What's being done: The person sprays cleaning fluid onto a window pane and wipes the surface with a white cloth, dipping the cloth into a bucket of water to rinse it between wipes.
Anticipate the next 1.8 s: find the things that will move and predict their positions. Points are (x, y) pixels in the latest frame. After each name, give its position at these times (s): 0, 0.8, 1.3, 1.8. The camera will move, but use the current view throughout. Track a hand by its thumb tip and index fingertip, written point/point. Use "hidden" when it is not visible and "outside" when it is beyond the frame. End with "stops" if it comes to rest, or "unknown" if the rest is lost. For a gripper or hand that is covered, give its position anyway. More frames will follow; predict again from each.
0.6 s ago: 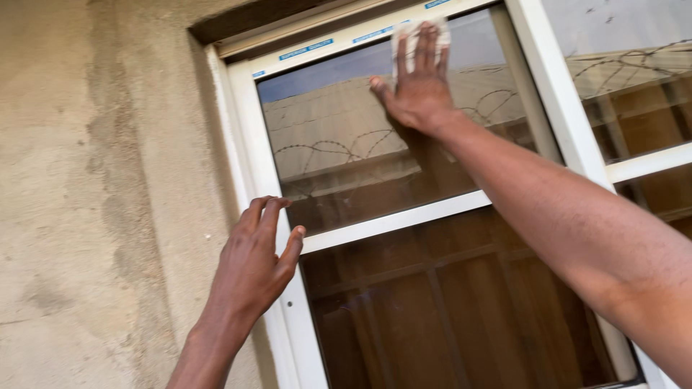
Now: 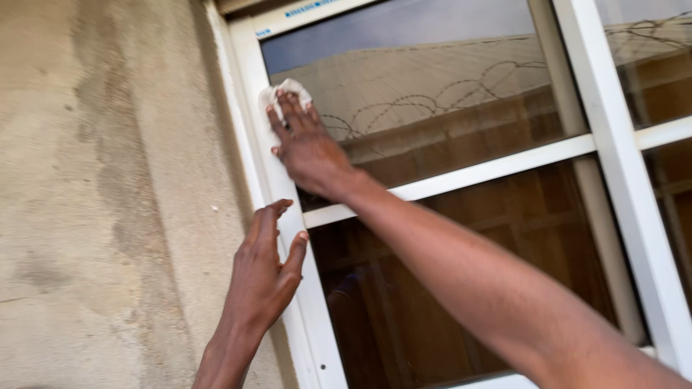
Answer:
white cloth: (287, 98) (545, 204) outside hidden
left hand: (303, 232)/(290, 202) (355, 339)/(346, 312) outside unknown
right hand: (273, 147)/(270, 104) (571, 219)/(548, 205) outside unknown

